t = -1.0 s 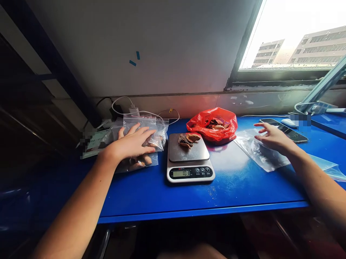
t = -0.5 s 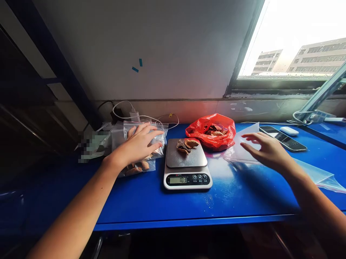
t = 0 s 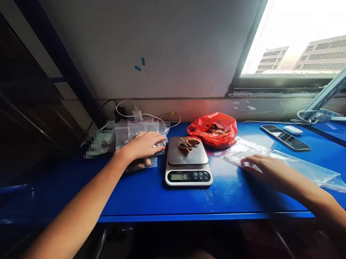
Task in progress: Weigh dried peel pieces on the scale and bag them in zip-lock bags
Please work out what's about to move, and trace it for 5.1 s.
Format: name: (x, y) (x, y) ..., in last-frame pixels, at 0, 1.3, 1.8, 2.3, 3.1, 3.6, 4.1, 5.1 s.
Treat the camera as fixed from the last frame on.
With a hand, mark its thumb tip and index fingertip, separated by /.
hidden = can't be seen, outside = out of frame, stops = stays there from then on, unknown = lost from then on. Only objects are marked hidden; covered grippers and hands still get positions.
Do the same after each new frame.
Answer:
clear zip-lock bag with red seal: (246, 153) hidden (246, 166) (236, 172) (232, 188) (222, 178) (223, 175) (212, 158)
left hand: (163, 147)/(167, 142) (111, 158)/(81, 139) (102, 152)/(79, 132) (118, 156)/(115, 143) (81, 162)/(74, 160) unknown

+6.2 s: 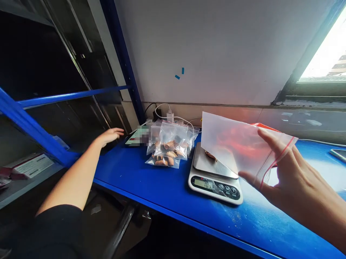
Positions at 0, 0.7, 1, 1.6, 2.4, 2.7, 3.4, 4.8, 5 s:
clear zip-lock bag with red seal: (243, 147) (241, 149) (239, 151) (246, 148) (254, 144) (245, 148) (261, 132) (253, 136) (248, 136)
left hand: (127, 130)/(126, 131) (127, 138)/(124, 135) (127, 132)/(127, 135) (129, 133)/(127, 136) (131, 135)/(130, 134) (135, 133)/(134, 133) (166, 137)/(168, 127) (191, 157)/(194, 138) (196, 131)/(191, 106)
right hand: (244, 168)/(260, 129) (243, 169)/(257, 130) (243, 170)/(251, 135) unknown

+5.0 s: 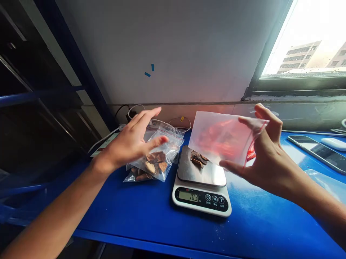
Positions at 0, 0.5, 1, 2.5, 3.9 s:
clear zip-lock bag with red seal: (224, 138) (152, 139) (151, 148) (142, 144) (182, 216)
bunch of brown dried peel pieces: (199, 160) (199, 158) (200, 157) hidden (195, 220)
left hand: (170, 139)/(163, 109) (176, 161)/(185, 118) (174, 164)/(176, 130) (178, 168)/(149, 112) (180, 169)/(179, 172)
right hand: (221, 161)/(235, 119) (211, 152)/(210, 139) (213, 149)/(209, 147) (163, 155)/(169, 166) (185, 169)/(185, 175)

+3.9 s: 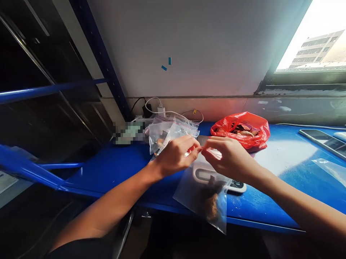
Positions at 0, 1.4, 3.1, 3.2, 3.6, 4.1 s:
clear zip-lock bag with red seal: (204, 187) (168, 135) (169, 132) stops
bunch of brown dried peel pieces: (210, 198) (173, 143) hidden hidden hidden hidden
dark dried peel piece: hidden hidden hidden hidden (242, 124) (218, 140)
left hand: (201, 150)/(199, 154) (170, 115)/(164, 102) (186, 140)/(188, 136) stops
right hand: (204, 152)/(204, 157) (241, 132)/(240, 133) (239, 125)/(242, 126) (240, 124)/(241, 125) (240, 130)/(236, 125) (240, 124)/(234, 128)

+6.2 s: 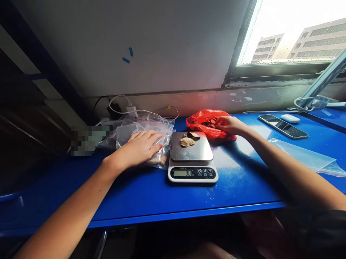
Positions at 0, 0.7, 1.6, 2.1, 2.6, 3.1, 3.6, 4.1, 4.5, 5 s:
pale dried peel piece: (187, 142) (184, 145) hidden hidden (110, 116) (130, 123) (155, 131) (158, 137) (173, 141) (188, 145)
dark dried peel piece: (193, 136) (193, 139) hidden hidden (111, 110) (132, 117) (154, 135) (156, 141) (172, 138) (189, 135)
left hand: (160, 144)/(163, 136) (160, 143)/(164, 136) (185, 145)/(184, 144) (164, 119)/(160, 119) (107, 107)/(129, 110) (131, 109)/(132, 112) (160, 122)/(164, 126) (166, 133)/(168, 130) (188, 131)/(190, 134) (178, 130)/(183, 127)
right hand: (216, 127)/(216, 127) (191, 141)/(189, 145) (206, 161)/(199, 139) (199, 151)/(198, 128) (209, 166)/(200, 134) (208, 160)/(203, 132) (206, 155)/(203, 126) unknown

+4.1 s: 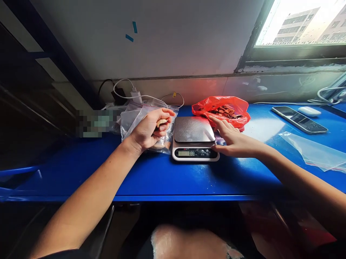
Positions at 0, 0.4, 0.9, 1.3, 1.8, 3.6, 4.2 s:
pale dried peel piece: (161, 123) (176, 128) (191, 133) stops
dark dried peel piece: (159, 127) (175, 125) (193, 123) stops
small brown dried peel piece: hidden (217, 122) (211, 122) (206, 122) (200, 122) (200, 131) (200, 131)
left hand: (169, 118)/(172, 116) (192, 118)/(194, 121) (181, 117)/(187, 114) (181, 120)/(190, 111) (199, 124)/(203, 120) (174, 123)/(177, 120) (170, 124)/(173, 121)

